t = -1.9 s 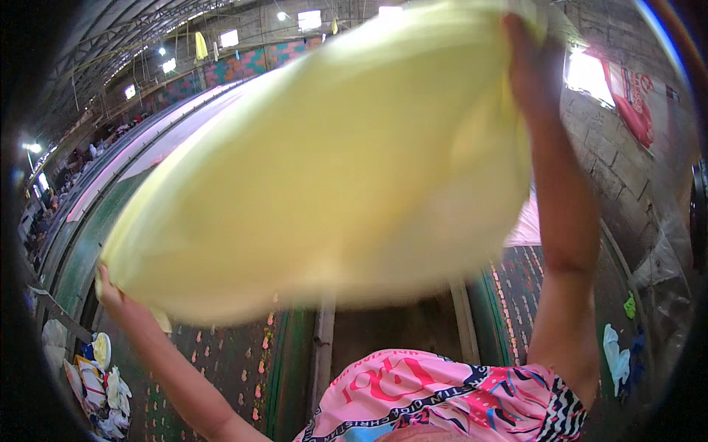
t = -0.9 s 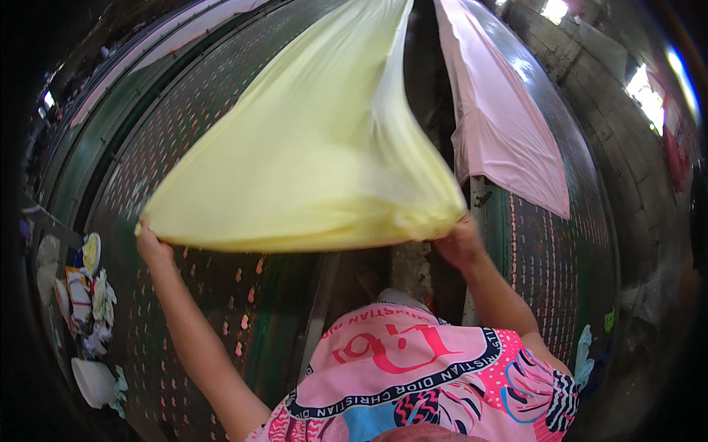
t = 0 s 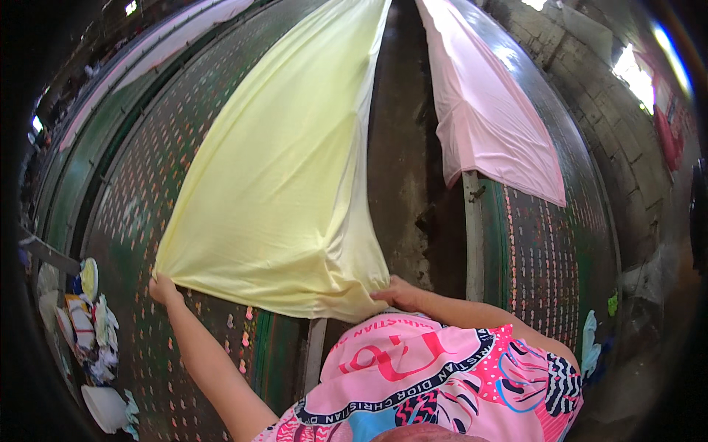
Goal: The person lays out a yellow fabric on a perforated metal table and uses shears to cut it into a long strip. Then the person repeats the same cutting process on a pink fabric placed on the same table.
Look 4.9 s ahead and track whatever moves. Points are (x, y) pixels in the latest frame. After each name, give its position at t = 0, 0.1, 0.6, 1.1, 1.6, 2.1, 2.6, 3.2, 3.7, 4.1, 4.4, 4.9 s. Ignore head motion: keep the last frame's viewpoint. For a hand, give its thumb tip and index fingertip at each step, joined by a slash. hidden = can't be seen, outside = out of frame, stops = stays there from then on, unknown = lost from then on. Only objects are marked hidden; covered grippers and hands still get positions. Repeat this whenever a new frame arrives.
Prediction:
long yellow fabric: (290, 177) (286, 168) (276, 162) (276, 162) (276, 162) (276, 162) (276, 162) (276, 162) (276, 162) (268, 183) (288, 196) (288, 207)
black-handled shears: hidden hidden hidden outside outside outside (187, 435) (390, 379) (523, 285) (522, 291) (515, 309) (515, 309)
left hand: (156, 270)/(158, 273) (158, 268)/(159, 270) (170, 270)/(166, 261) outside outside outside outside/(186, 439) (384, 370)/(400, 360) (340, 305)/(326, 304) (337, 303)/(330, 301) (350, 315)/(357, 311) (358, 320)/(366, 315)
right hand: (370, 295)/(361, 288) (365, 303)/(363, 299) (358, 304)/(358, 300) (365, 281)/(362, 275) (381, 270)/(379, 267) (374, 299)/(371, 296) (389, 345)/(386, 339) (385, 379)/(370, 365) (508, 297)/(513, 290) (511, 297)/(517, 290) (431, 315)/(432, 309) (385, 332)/(392, 310)

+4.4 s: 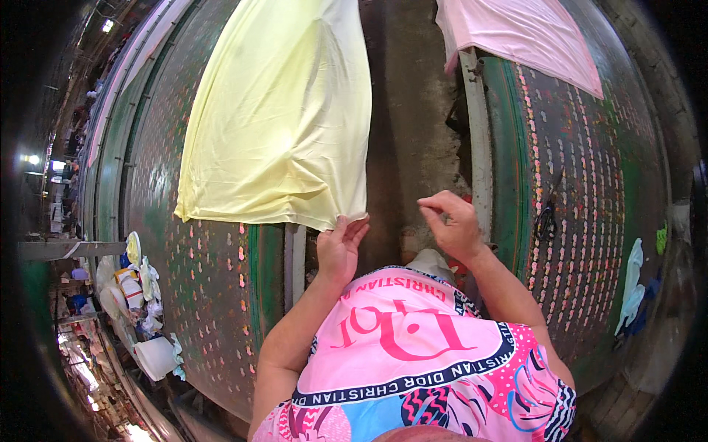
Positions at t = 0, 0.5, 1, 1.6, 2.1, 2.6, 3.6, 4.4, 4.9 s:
long yellow fabric: (282, 116) (280, 125) (278, 113) (268, 100) (260, 106) (268, 93) (290, 100) stops
left hand: (341, 218)/(351, 213) (340, 219)/(350, 213) (308, 209)/(317, 198) (218, 198)/(225, 198) (227, 192)/(235, 193) (286, 188)/(292, 188) (344, 194)/(360, 186) (364, 203)/(364, 195) (380, 203)/(383, 197)
right hand: (427, 211)/(425, 203) (368, 231)/(371, 202) (346, 217)/(364, 178) (331, 207)/(333, 209) (309, 215)/(310, 198) (308, 182)/(312, 166) (397, 221)/(394, 214) (381, 199)/(380, 212) (393, 208)/(391, 223)

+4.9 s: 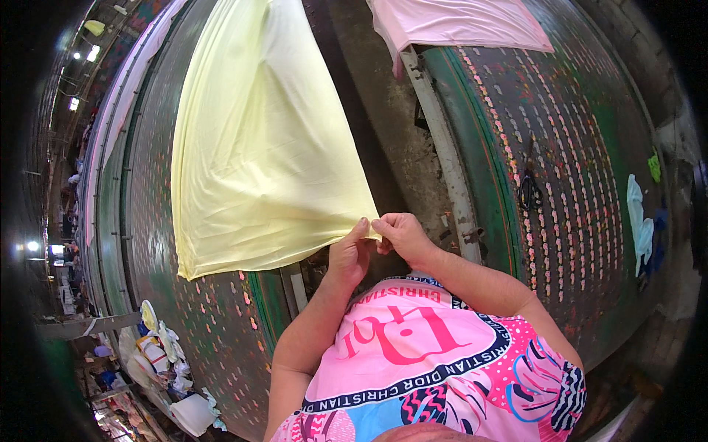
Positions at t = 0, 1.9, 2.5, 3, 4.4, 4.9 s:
long yellow fabric: (260, 144) (238, 169) (247, 165) (251, 165) (250, 164) (240, 156)
black-handled shears: (529, 182) (415, 286) (409, 268) (395, 249) (385, 246) (373, 233)
left hand: (361, 220)/(363, 214) (368, 202)/(380, 206) (365, 199)/(379, 201) (371, 211)/(378, 214) (367, 232)/(373, 242) (358, 238)/(365, 247)
right hand: (373, 221)/(375, 236) (445, 310)/(399, 282) (443, 278)/(395, 267) (420, 256)/(382, 255) (399, 244)/(382, 257) (385, 234)/(377, 250)

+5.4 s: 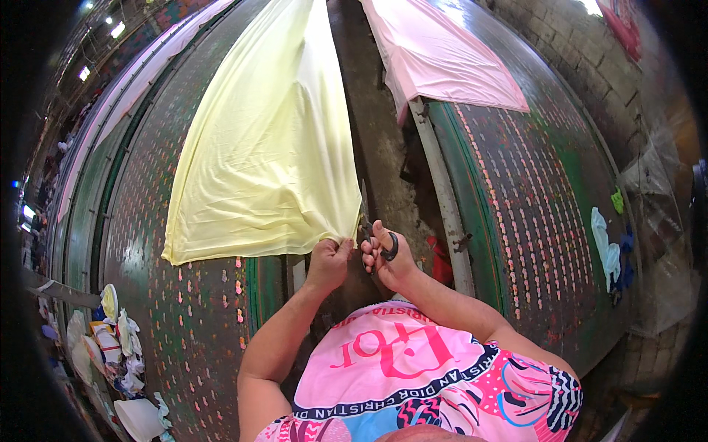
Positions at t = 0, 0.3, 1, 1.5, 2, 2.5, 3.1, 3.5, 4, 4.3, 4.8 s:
long yellow fabric: (268, 144) (265, 147) (264, 142) (274, 121) (271, 85) (258, 114) (260, 106) (270, 91) (278, 90) (285, 73) (278, 63)
black-handled shears: (368, 227) (368, 247) (359, 225) (358, 161) (336, 100) (325, 113) (335, 109) (345, 109) (350, 114) (355, 89) (347, 58)
left hand: (350, 239)/(352, 254) (348, 241)/(350, 255) (335, 248)/(338, 258) (307, 272)/(312, 277) (238, 279)/(234, 289) (233, 263)/(232, 272) (320, 112)/(318, 101) (333, 107)/(331, 108) (337, 117)/(336, 115) (332, 110)/(332, 104) (311, 105)/(311, 99)
right hand: (382, 220)/(374, 239) (385, 240)/(369, 257) (376, 217)/(361, 234) (372, 146)/(355, 160) (345, 87)/(335, 104) (327, 102)/(326, 118) (340, 99)/(338, 115) (355, 103)/(349, 119) (359, 107)/(352, 123) (364, 82)/(357, 95) (354, 47)/(347, 59)

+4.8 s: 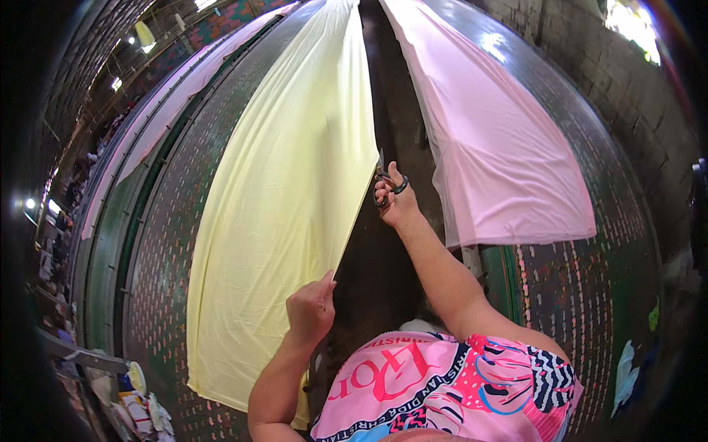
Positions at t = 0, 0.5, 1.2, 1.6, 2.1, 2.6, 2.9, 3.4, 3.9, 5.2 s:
long yellow fabric: (285, 199) (288, 163) (290, 135) (293, 128) (300, 128) (293, 125) (301, 107) (305, 75) (305, 84) (324, 70)
black-handled shears: (384, 177) (379, 123) (343, 129) (356, 123) (373, 127) (369, 102) (375, 84) (359, 72) (360, 71) (378, 72)
left hand: (332, 284)/(332, 273) (288, 299)/(288, 287) (270, 246)/(262, 236) (353, 139)/(346, 120) (364, 129)/(362, 130) (347, 128)/(347, 125) (333, 137)/(334, 132) (288, 161)/(289, 160) (302, 141)/(296, 134) (372, 76)/(370, 78)
right hand: (395, 160)/(384, 177) (384, 107)/(379, 122) (340, 123)/(338, 130) (358, 115)/(355, 125) (379, 118)/(376, 133) (376, 90)/(374, 103) (379, 73)/(376, 85) (364, 65)/(362, 75) (361, 66)/(363, 74) (386, 67)/(377, 77)

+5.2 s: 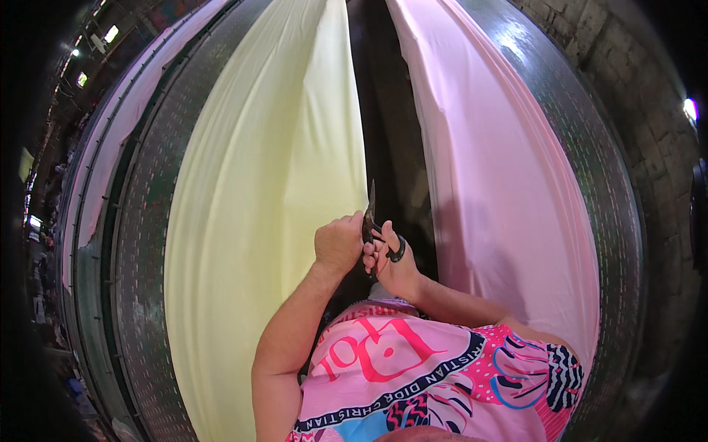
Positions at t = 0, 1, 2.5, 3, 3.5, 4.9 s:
long yellow fabric: (263, 199) (254, 159) (271, 82) (279, 80) (280, 78) (272, 64)
black-handled shears: (373, 229) (363, 120) (345, 90) (348, 91) (350, 84) (346, 42)
left hand: (359, 224)/(356, 225) (268, 290)/(270, 282) (334, 114)/(326, 97) (337, 99)/(335, 101) (341, 91)/(339, 94) (294, 97)/(295, 96)
right hand: (392, 221)/(370, 237) (379, 109)/(362, 125) (349, 86)/(344, 97) (356, 87)/(342, 99) (356, 81)/(348, 93) (353, 31)/(345, 45)

